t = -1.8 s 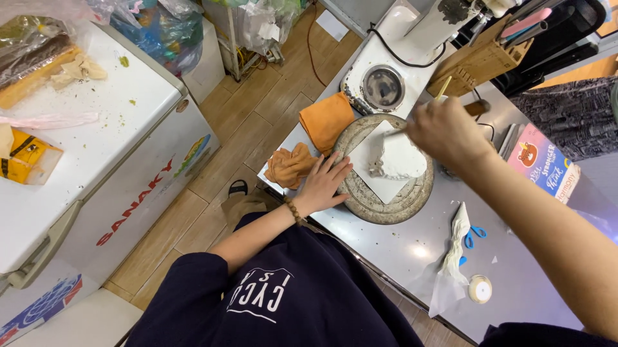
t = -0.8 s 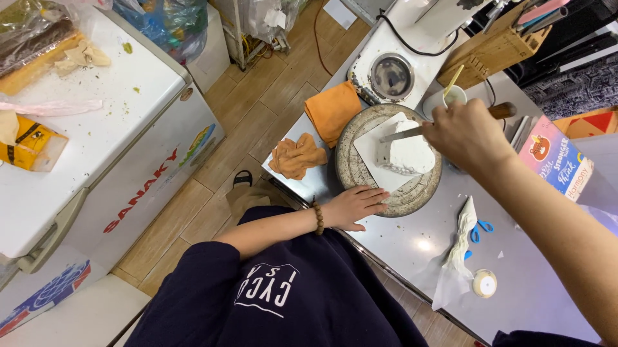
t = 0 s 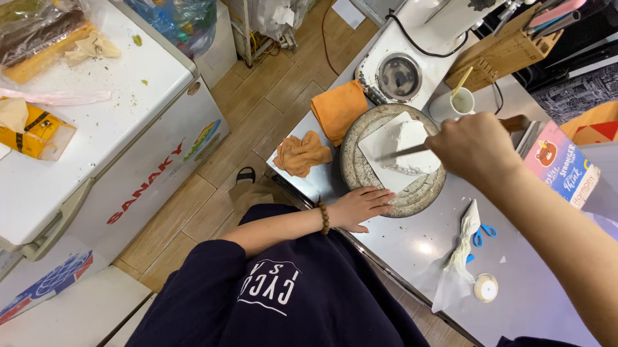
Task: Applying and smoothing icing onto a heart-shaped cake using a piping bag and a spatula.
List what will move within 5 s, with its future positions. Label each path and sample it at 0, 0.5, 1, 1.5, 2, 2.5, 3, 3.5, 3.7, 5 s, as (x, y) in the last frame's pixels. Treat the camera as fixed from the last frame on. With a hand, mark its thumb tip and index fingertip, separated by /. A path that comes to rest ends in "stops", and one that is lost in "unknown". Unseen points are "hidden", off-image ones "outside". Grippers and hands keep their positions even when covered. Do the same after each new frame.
long metal icing spatula with wooden handle: (446, 142) (449, 136) (454, 141) (456, 139) (461, 147) (461, 163) (446, 169) (469, 157) (459, 157) (460, 171)
white heart-shaped cake on square board: (410, 151) (410, 151) (416, 152) (419, 163) (420, 163) (422, 166) (418, 161) (419, 165) (417, 165) (414, 163)
left hand: (366, 230)/(392, 205) (366, 230)/(393, 206) (366, 221)/(384, 200) (357, 205)/(368, 179) (359, 201)/(370, 173) (365, 191)/(369, 160) (363, 231)/(379, 208) (356, 228)/(380, 200) (358, 227)/(382, 199) (357, 228)/(382, 212)
right hand: (451, 146)/(450, 151) (451, 138)/(447, 144) (458, 144)/(457, 151) (462, 144)/(460, 148) (467, 152)/(470, 158) (456, 165)/(458, 169) (452, 172)/(455, 175) (476, 159)/(477, 164) (463, 160)/(463, 168) (460, 177)/(459, 176)

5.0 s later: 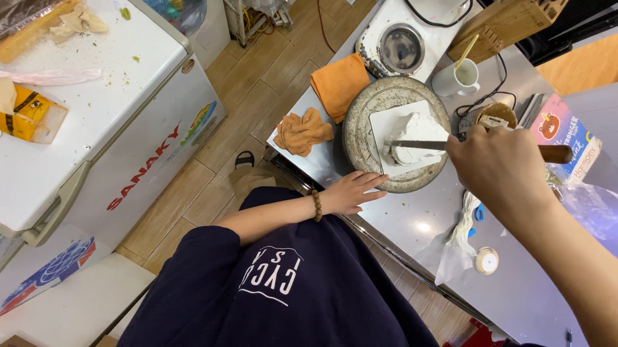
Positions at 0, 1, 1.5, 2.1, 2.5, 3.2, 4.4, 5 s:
long metal icing spatula with wooden handle: (468, 147) (466, 125) (466, 118) (472, 120) (454, 131) (447, 118) (455, 128) (447, 139)
left hand: (359, 210)/(385, 193) (357, 202)/(376, 188) (356, 202)/(376, 187) (356, 202)/(377, 187) (358, 199)/(376, 177) (369, 210)/(381, 192) (372, 210)/(380, 175) (369, 208)/(381, 174)
right hand: (468, 153)/(467, 153) (471, 125)/(464, 130) (471, 123)/(463, 123) (482, 119)/(482, 130) (459, 133)/(458, 139) (448, 126)/(445, 125) (465, 132)/(467, 143) (457, 142)/(460, 151)

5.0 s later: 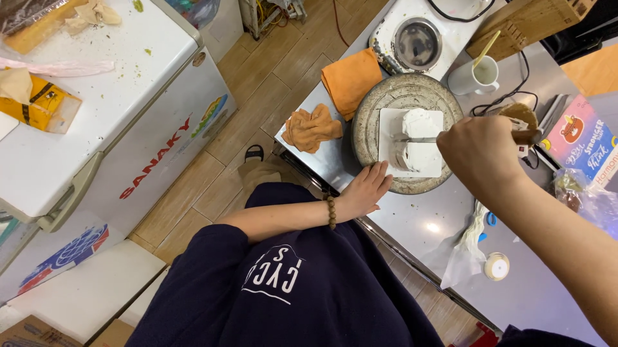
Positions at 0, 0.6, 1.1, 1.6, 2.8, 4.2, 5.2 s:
long metal icing spatula with wooden handle: (460, 139) (461, 131) (462, 133) (452, 135) (477, 104) (458, 114) (481, 151)
left hand: (377, 207)/(389, 173) (376, 206)/(390, 175) (374, 195)/(386, 171) (360, 190)/(371, 159) (354, 184)/(367, 147) (356, 197)/(376, 169) (351, 201)/(376, 175)
right hand: (470, 142)/(473, 151) (466, 136)/(467, 139) (469, 141)/(470, 141) (451, 144)/(452, 144) (484, 111)/(478, 110) (460, 122)/(463, 123) (500, 159)/(480, 149)

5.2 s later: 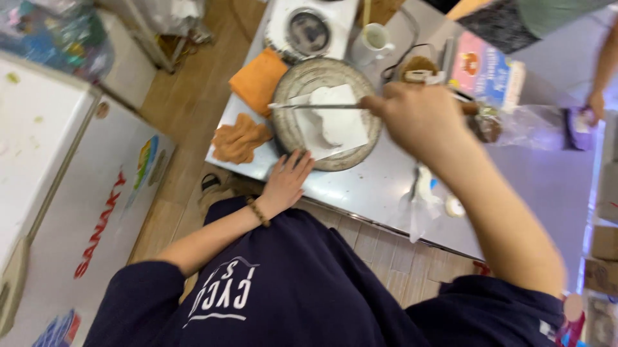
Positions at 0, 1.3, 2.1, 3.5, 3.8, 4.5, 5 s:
long metal icing spatula with wooden handle: (372, 106) (366, 90) (356, 107) (361, 78) (361, 80) (366, 82) (368, 82)
white heart-shaped cake on square board: (337, 115) (336, 115) (328, 109) (331, 96) stops
left hand: (300, 192)/(312, 160) (307, 182)/(319, 161) (300, 170)/(291, 135) (316, 183)/(313, 145) (313, 181)/(313, 145) (311, 185)/(311, 146) (311, 180)/(303, 142)
right hand: (387, 107)/(371, 105) (370, 92)/(374, 99) (358, 114)/(357, 114) (365, 83)/(363, 83) (367, 81)/(358, 81) (371, 86)/(367, 88) (371, 77)/(363, 80)

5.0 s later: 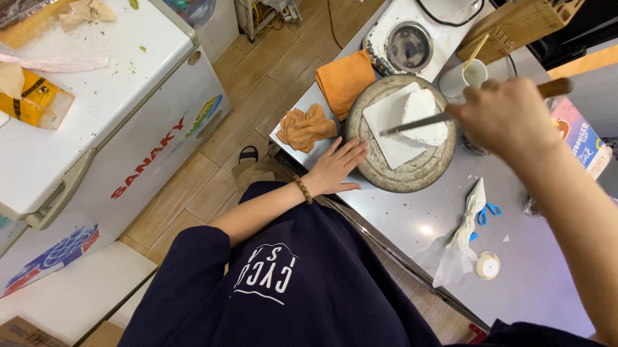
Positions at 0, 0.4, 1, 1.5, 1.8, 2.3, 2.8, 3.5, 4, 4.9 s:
long metal icing spatula with wooden handle: (465, 113) (461, 113) (480, 130) (484, 141) (478, 146) (460, 139) (443, 136) (442, 109) (437, 120) (446, 131)
white heart-shaped cake on square board: (422, 119) (424, 123) (429, 125) (435, 133) (434, 136) (423, 136) (411, 141) (411, 141) (407, 141) (406, 131)
left hand: (359, 188)/(366, 149) (361, 197)/(371, 160) (355, 177)/(363, 143) (375, 194)/(388, 156) (376, 180)/(382, 141) (370, 207)/(384, 182) (358, 188)/(369, 158) (357, 189)/(364, 161) (350, 177)/(357, 149) (351, 159)/(355, 126)
right hand: (471, 109)/(460, 109) (466, 115)/(461, 117) (484, 130)/(480, 136) (482, 143)/(479, 147) (477, 149)/(475, 158) (458, 143)/(458, 147) (445, 138)/(446, 141) (447, 110)/(449, 119) (440, 125)/(441, 130) (447, 136)/(450, 140)

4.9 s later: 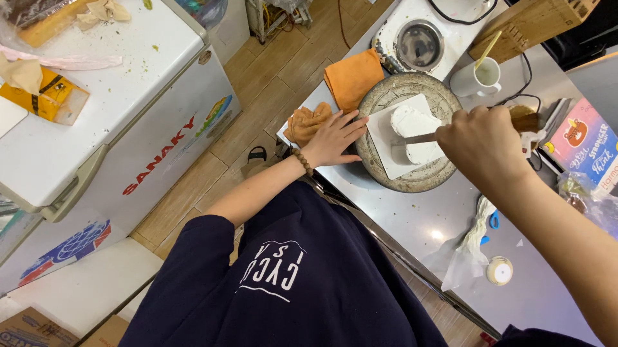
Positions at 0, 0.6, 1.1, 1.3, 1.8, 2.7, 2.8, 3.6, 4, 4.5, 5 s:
long metal icing spatula with wooden handle: (459, 134) (465, 130) (470, 157) (491, 180) (436, 217) (410, 191) (429, 193) (430, 185) (421, 174) (429, 177) (435, 184)
white heart-shaped cake on square board: (417, 133) (417, 131) (420, 128) (417, 128) (410, 119) (403, 135) (402, 136) (403, 119) (411, 111) (422, 116) (426, 123)
left hand: (360, 160)/(364, 127) (361, 159)/(365, 128) (370, 146)/(367, 118) (372, 142)/(371, 111) (357, 180)/(364, 146) (348, 183)/(360, 150) (346, 182)/(360, 149) (350, 182)/(367, 155) (350, 164)/(358, 133) (349, 180)/(363, 154) (349, 185)/(365, 158)
right hand: (461, 139)/(463, 142) (467, 133)/(468, 141) (463, 167)/(465, 169) (492, 189)/(484, 178) (426, 233)/(439, 216) (417, 222)/(422, 204) (424, 220)/(430, 203) (427, 206)/(430, 189) (427, 198)/(429, 180) (433, 202)/(438, 185) (429, 208)/(434, 192)

